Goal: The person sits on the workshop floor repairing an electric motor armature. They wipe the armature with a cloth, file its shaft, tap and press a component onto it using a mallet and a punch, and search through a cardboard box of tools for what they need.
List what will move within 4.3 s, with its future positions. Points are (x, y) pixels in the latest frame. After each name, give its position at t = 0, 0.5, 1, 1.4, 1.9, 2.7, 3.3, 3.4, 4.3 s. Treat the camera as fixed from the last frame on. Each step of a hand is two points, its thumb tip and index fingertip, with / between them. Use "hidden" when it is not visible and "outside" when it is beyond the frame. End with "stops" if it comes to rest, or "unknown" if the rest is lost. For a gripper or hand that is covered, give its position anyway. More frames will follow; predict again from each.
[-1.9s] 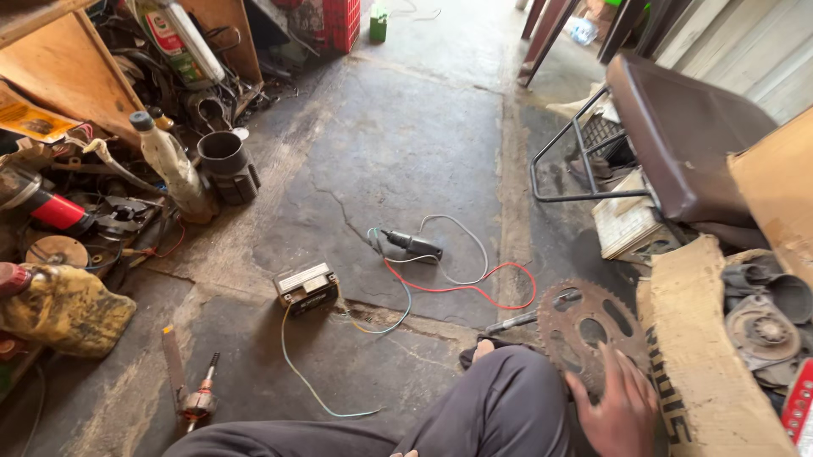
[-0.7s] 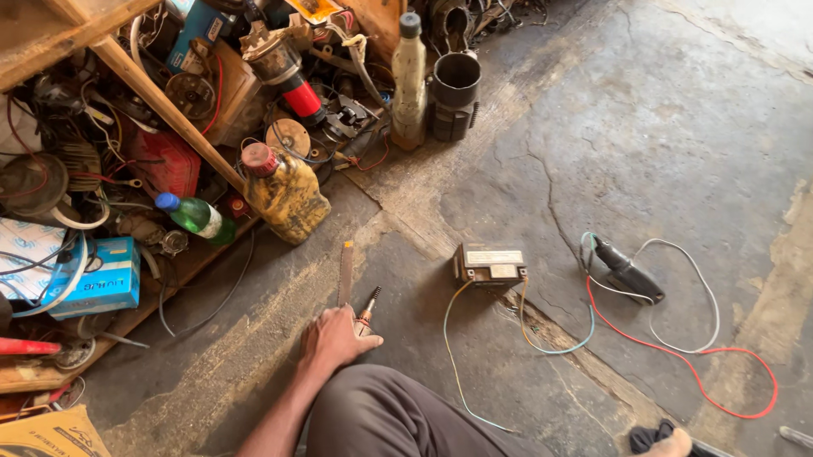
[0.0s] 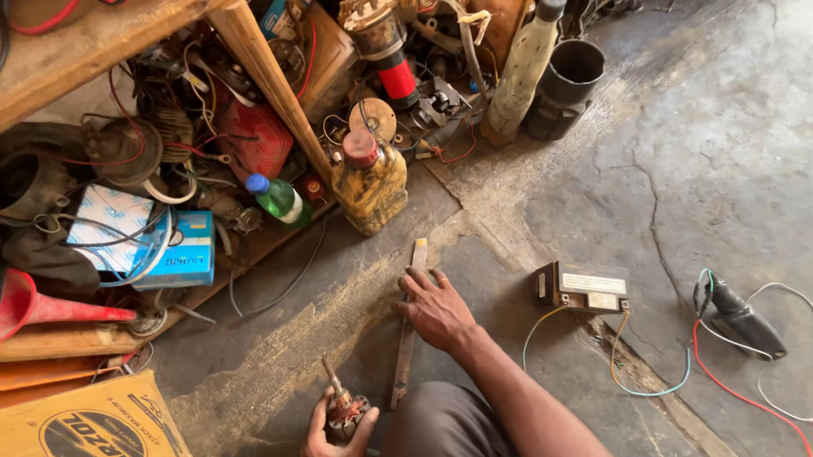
motor armature with copper windings: (347, 414) (384, 420) outside outside outside outside (591, 411) (585, 403) (576, 395)
long rusty flat metal blade: (409, 324) (603, 302) outside outside outside outside outside outside (653, 389)
left hand: (373, 403)/(339, 381) (420, 435)/(382, 356) outside/(691, 434) outside/(648, 417) outside/(639, 410) outside/(656, 436) (599, 439)/(588, 384) (580, 420)/(579, 376) (564, 396)/(566, 359)
right hand: (410, 314)/(396, 307) (584, 290)/(587, 274) outside outside outside outside/(790, 431) (733, 439)/(783, 412) (725, 433)/(775, 407) outside/(724, 443)

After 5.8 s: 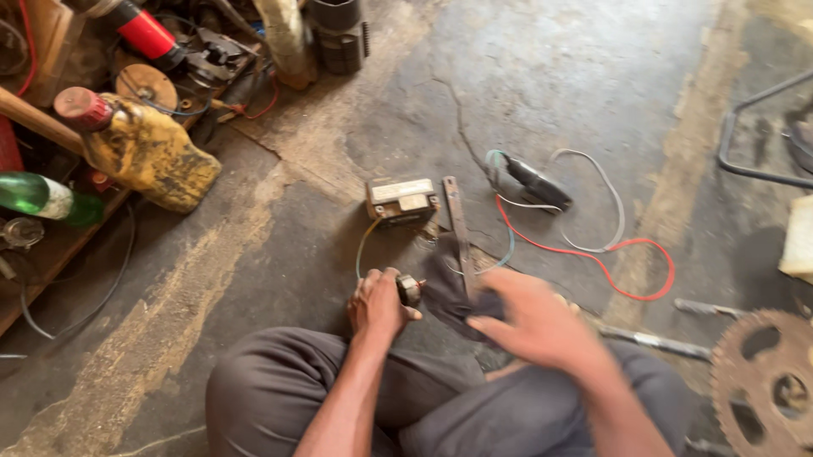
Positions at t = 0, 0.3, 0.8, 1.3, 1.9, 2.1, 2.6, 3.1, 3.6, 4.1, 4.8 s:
motor armature with copper windings: (406, 289) (402, 288) (405, 292) (408, 284) (410, 280) (411, 281) (414, 280) (437, 269) (437, 276) (438, 286) (438, 284)
dark purple cloth: (455, 289) (419, 292) (431, 295) (432, 310) (449, 288) (452, 308) (453, 299) (483, 287) (481, 284) (477, 291) (483, 273)
left hand: (418, 315)/(397, 279) (409, 309)/(398, 286) (417, 317)/(396, 285) (395, 267)/(386, 251) (412, 298)/(433, 291) (406, 298)/(412, 262) (425, 310)/(418, 260) (451, 297)/(443, 247) (457, 304)/(444, 259) (456, 317)/(447, 272) (448, 312)/(437, 263)
right hand: (482, 329)/(491, 289) (413, 299)/(413, 278) (454, 315)/(441, 307) (444, 312)/(446, 290) (444, 276)/(455, 265) (452, 291)/(460, 273) (448, 288)/(454, 275) (466, 290)/(464, 271) (470, 286)/(467, 267) (472, 298)/(471, 280) (481, 277)/(484, 254)

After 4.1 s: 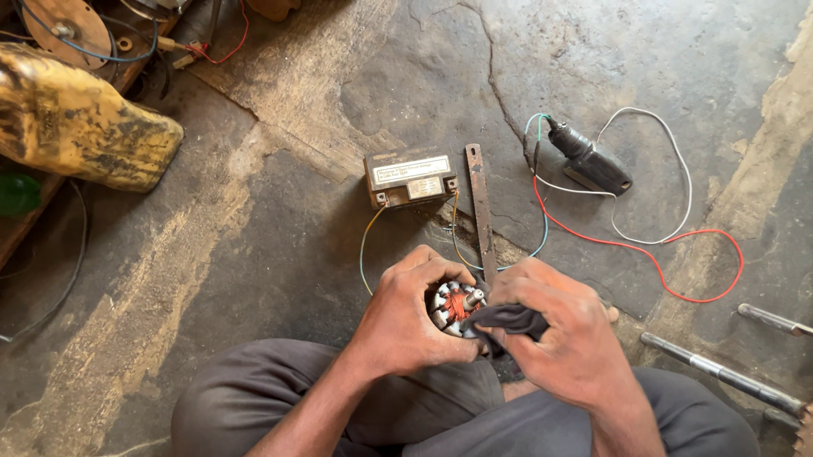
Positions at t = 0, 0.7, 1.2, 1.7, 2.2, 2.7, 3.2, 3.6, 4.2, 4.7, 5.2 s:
motor armature with copper windings: (456, 307) (456, 299) (455, 299) (449, 308) (460, 347) (457, 340) (449, 340) (446, 327) (457, 355) (410, 273) (420, 274)
dark purple cloth: (508, 324) (518, 299) (502, 313) (494, 323) (528, 371) (553, 342) (525, 348) (478, 286) (442, 332) stops
left hand: (478, 347)/(469, 285) (467, 330)/(456, 270) (452, 299)/(454, 270) (448, 322)/(455, 268) (479, 379)/(471, 278) (471, 360)/(462, 286) (504, 404)/(435, 253) (507, 386)/(437, 264) (474, 405)/(463, 279) (420, 269)/(404, 235) (450, 273)/(441, 251)
right hand: (500, 323)/(500, 302) (512, 295)/(519, 267) (503, 311)/(494, 290) (480, 315)/(481, 292) (515, 362)/(516, 344) (588, 307)/(581, 301) (535, 350)/(548, 328) (511, 333)/(501, 311) (514, 325)/(516, 314) (436, 367)/(428, 350) (499, 269)/(517, 251)

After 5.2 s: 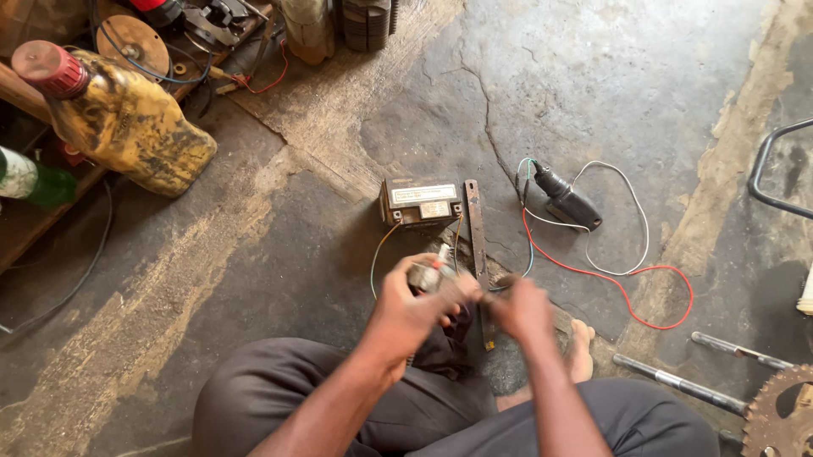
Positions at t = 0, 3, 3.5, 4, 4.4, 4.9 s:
motor armature with copper windings: (431, 281) hidden hidden hidden (438, 326) (438, 326)
screwdriver with a fat yellowish handle: hidden hidden outside outside (404, 327) (569, 317)
left hand: (459, 278)/(446, 265) outside outside outside (418, 299)/(382, 257) (455, 331)/(443, 261)

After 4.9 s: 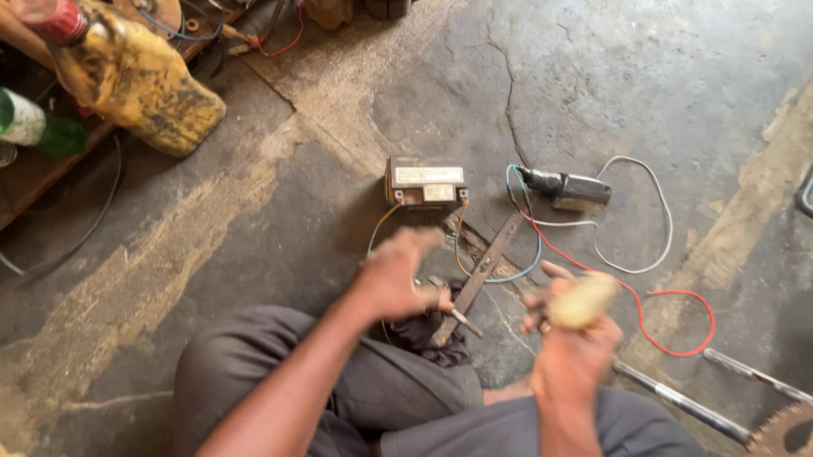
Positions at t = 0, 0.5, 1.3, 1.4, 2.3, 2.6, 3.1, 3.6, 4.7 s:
motor armature with copper windings: (438, 302) (466, 302) (471, 312) (469, 311) (473, 312) (475, 315) (478, 313) (471, 309) (480, 307)
screwdriver with a fat yellowish handle: (574, 307) (674, 333) (572, 376) (564, 374) (537, 382) (538, 389) (540, 391) (569, 380) (620, 384)
left hand: (457, 310)/(452, 240) (472, 328)/(471, 279) (489, 304)/(500, 326) (454, 279)/(502, 326) (442, 284)/(499, 327) (440, 289)/(500, 333) (447, 285)/(504, 323) (438, 286)/(501, 335) (456, 291)/(504, 330)
right hand: (559, 286)/(553, 272) (648, 341)/(628, 328) (573, 383)/(594, 382) (561, 381)/(581, 380) (527, 378)/(538, 373) (526, 382)/(540, 382) (519, 375)/(529, 377) (558, 369)/(570, 377) (546, 378)/(563, 368)

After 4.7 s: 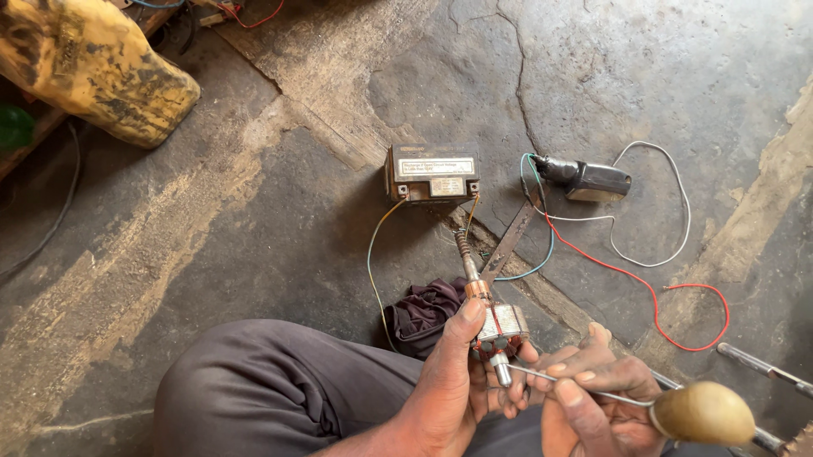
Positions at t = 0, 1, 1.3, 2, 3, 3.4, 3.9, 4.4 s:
motor armature with copper windings: (497, 326) (392, 232) (419, 232) (455, 373) (451, 385) (451, 380) stops
screwdriver with a fat yellowish handle: (648, 405) (463, 290) (579, 317) outside outside outside outside outside
left hand: (466, 302)/(518, 343) (365, 219)/(413, 215) (390, 220)/(424, 219) (440, 363)/(476, 354) (411, 348)/(481, 366) (411, 353)/(476, 364) (416, 352)/(480, 376) (419, 350)/(482, 378)
right hand: (564, 394)/(584, 385) (444, 323)/(454, 325) (536, 343)/(537, 337) (526, 446)/(544, 438) outside/(525, 450) (529, 448)/(542, 434) (526, 427)/(544, 424) (521, 424)/(539, 420)

